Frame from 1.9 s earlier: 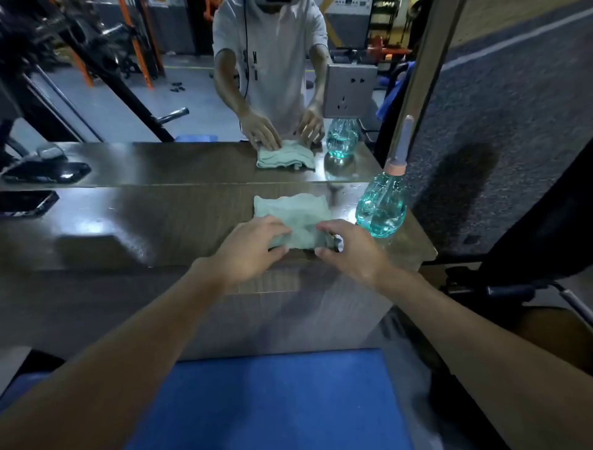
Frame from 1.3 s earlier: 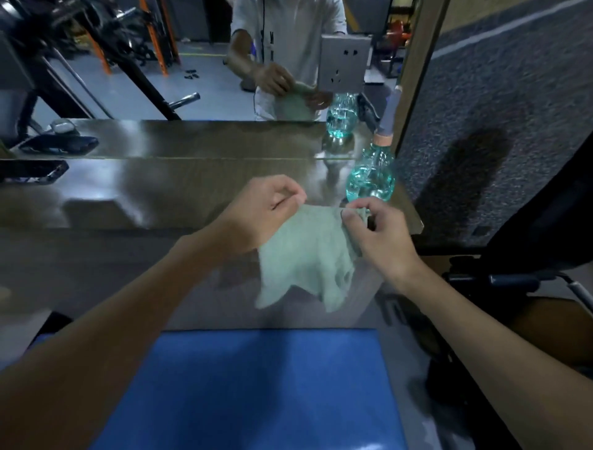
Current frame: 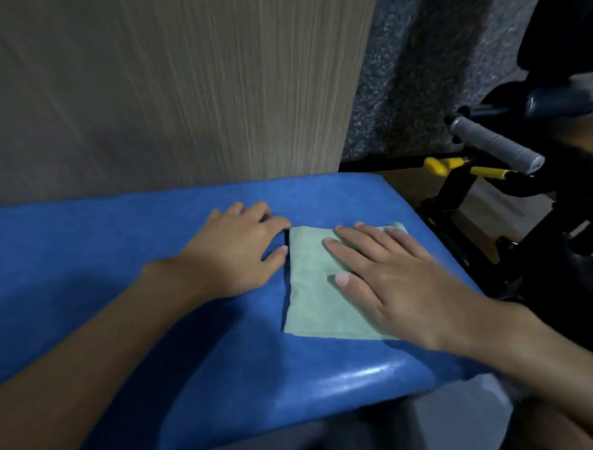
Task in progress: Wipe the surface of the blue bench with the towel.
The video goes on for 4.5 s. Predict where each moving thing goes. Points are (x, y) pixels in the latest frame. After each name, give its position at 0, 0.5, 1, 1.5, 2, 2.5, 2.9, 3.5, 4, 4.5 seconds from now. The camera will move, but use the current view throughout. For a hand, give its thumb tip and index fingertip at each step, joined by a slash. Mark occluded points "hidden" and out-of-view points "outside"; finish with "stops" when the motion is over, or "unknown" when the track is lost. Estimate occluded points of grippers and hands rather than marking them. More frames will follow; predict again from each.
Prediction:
light green towel: (345, 282) (385, 282) (420, 299) (363, 187) (425, 296) (386, 242) (347, 189) (389, 315) (331, 188) (381, 315)
left hand: (290, 245)/(286, 228) (311, 277)/(296, 235) (325, 282)/(309, 235) (333, 281)/(316, 232) (339, 287)/(312, 236) (326, 289)/(310, 230) (314, 288)/(307, 231) (296, 284)/(293, 236) (295, 285)/(293, 236) (288, 281)/(282, 242)
right hand: (346, 273)/(324, 232) (341, 275)/(337, 234) (372, 291)/(361, 246) (340, 177)/(344, 164) (387, 290)/(373, 242) (354, 245)/(351, 212) (318, 188)/(323, 172) (353, 321)/(340, 263) (300, 186)/(306, 174) (339, 322)/(328, 262)

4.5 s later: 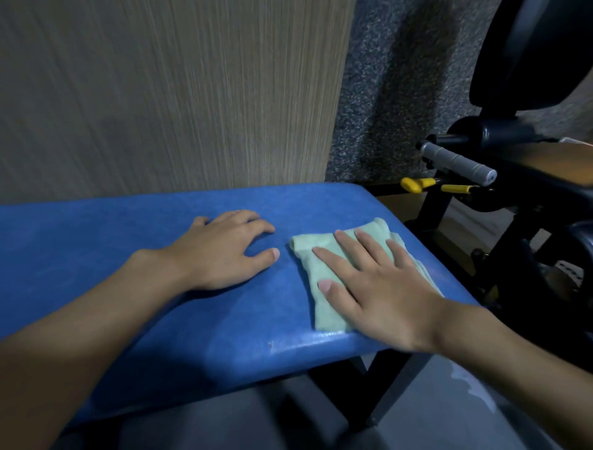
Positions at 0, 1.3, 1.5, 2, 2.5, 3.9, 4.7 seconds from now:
light green towel: (359, 276) (346, 282) (336, 269) (297, 191) (325, 296) (293, 276) (263, 232)
left hand: (281, 250)/(276, 229) (263, 249)/(258, 225) (261, 258)/(254, 231) (256, 257)/(253, 228) (239, 257)/(236, 233) (218, 262)/(215, 234) (194, 252)/(193, 240)
right hand: (324, 276)/(315, 239) (309, 288)/(297, 244) (298, 272)/(291, 235) (269, 190)/(274, 180) (287, 301)/(278, 255) (247, 280)/(247, 241) (225, 236)/(231, 211)

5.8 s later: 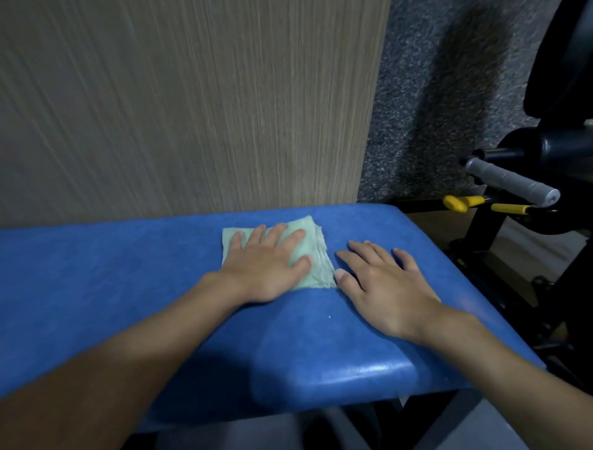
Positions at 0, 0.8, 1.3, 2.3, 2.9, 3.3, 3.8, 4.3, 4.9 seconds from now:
light green towel: (277, 254) (276, 289) (273, 293) (260, 320) (265, 231) (261, 250) (241, 332) (249, 225) (222, 353)
left hand: (306, 256)/(300, 227) (307, 297)/(307, 256) (309, 299)/(309, 258) (301, 330)/(302, 277) (292, 234)/(290, 213) (289, 258)/(290, 230) (282, 341)/(285, 284) (272, 225)/(271, 207) (264, 373)/(273, 296)
right hand: (338, 267)/(334, 249) (345, 265)/(336, 249) (336, 263)/(331, 244) (333, 267)/(330, 248) (330, 269)/(323, 247) (327, 269)/(322, 247) (311, 267)/(306, 246) stops

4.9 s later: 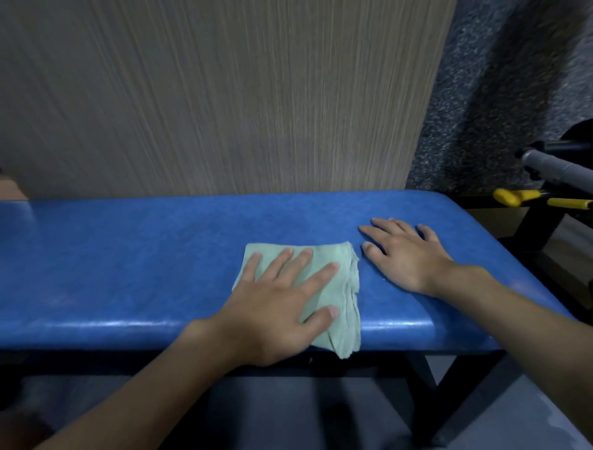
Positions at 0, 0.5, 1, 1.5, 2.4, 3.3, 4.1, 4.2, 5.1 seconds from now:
light green towel: (296, 295) (295, 230) (293, 215) (285, 288) (283, 218) (275, 206) (251, 287) (256, 270) (244, 273)
left hand: (334, 309)/(336, 257) (318, 233)/(315, 208) (316, 220)/(313, 200) (316, 302)/(320, 252) (306, 225)/(305, 204) (296, 211)/(294, 194) (277, 300)/(288, 253) (281, 278)/(290, 241) (272, 286)/(279, 246)
right hand: (365, 241)/(361, 224) (358, 240)/(354, 223) (357, 240)/(352, 224) (353, 231)/(349, 213) (349, 240)/(345, 222) (332, 242)/(331, 222) (320, 239)/(321, 222) stops

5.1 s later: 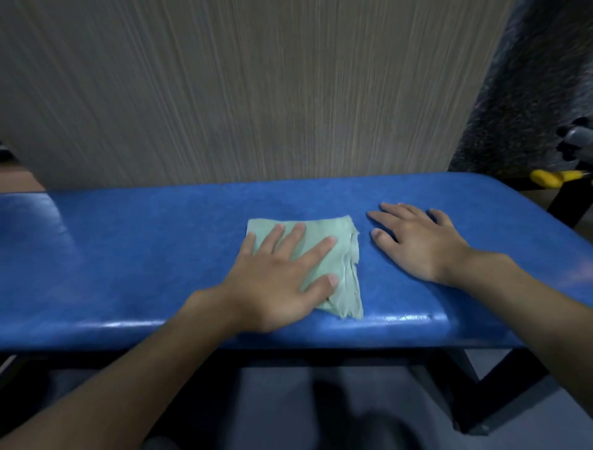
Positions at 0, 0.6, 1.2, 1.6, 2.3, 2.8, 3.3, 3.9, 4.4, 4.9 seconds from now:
light green towel: (300, 264) (295, 202) (290, 246) (285, 260) (284, 211) (274, 276) (278, 190) (260, 281) (267, 200) (259, 236)
left hand: (335, 279)/(333, 234) (318, 206)/(317, 186) (318, 256)/(320, 221) (317, 271)/(319, 228) (307, 217)/(306, 193) (307, 287)/(309, 241) (300, 192)/(298, 176) (292, 294)/(300, 243) (289, 202)/(287, 183) (284, 244)/(287, 212)
right hand: (374, 229)/(369, 212) (359, 230)/(354, 211) (359, 231)/(355, 212) (343, 224)/(339, 208) (343, 224)/(339, 208) (342, 217)/(338, 203) (335, 224)/(330, 207) (333, 225)/(331, 209) (328, 225)/(324, 207) (327, 226)/(324, 208)

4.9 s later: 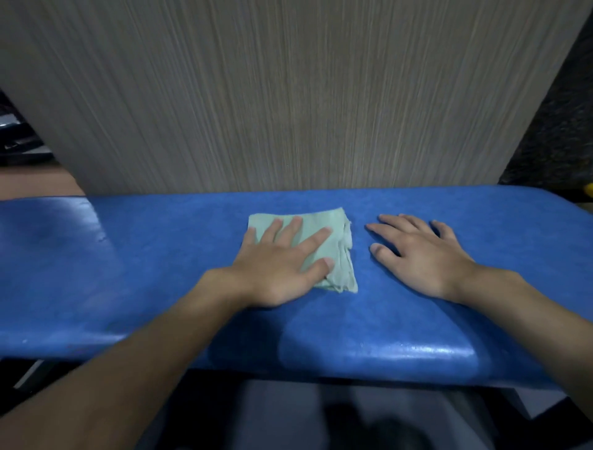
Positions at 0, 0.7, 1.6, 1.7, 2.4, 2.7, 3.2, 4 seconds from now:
light green towel: (299, 251) (297, 212) (282, 303) (283, 277) (285, 225) (263, 308) (271, 216) (227, 306)
left hand: (327, 260)/(328, 225) (320, 217)/(318, 195) (316, 318)/(319, 260) (315, 288)/(317, 245) (308, 232)/(308, 207) (295, 327)/(306, 265) (293, 221)/(295, 200) (254, 326)/(273, 265)
right hand: (374, 242)/(367, 222) (365, 241)/(359, 220) (353, 243)/(350, 223) (354, 243)/(351, 223) (354, 242)/(349, 222) (343, 237)/(340, 217) (337, 243)/(333, 221) (327, 237)/(326, 216)

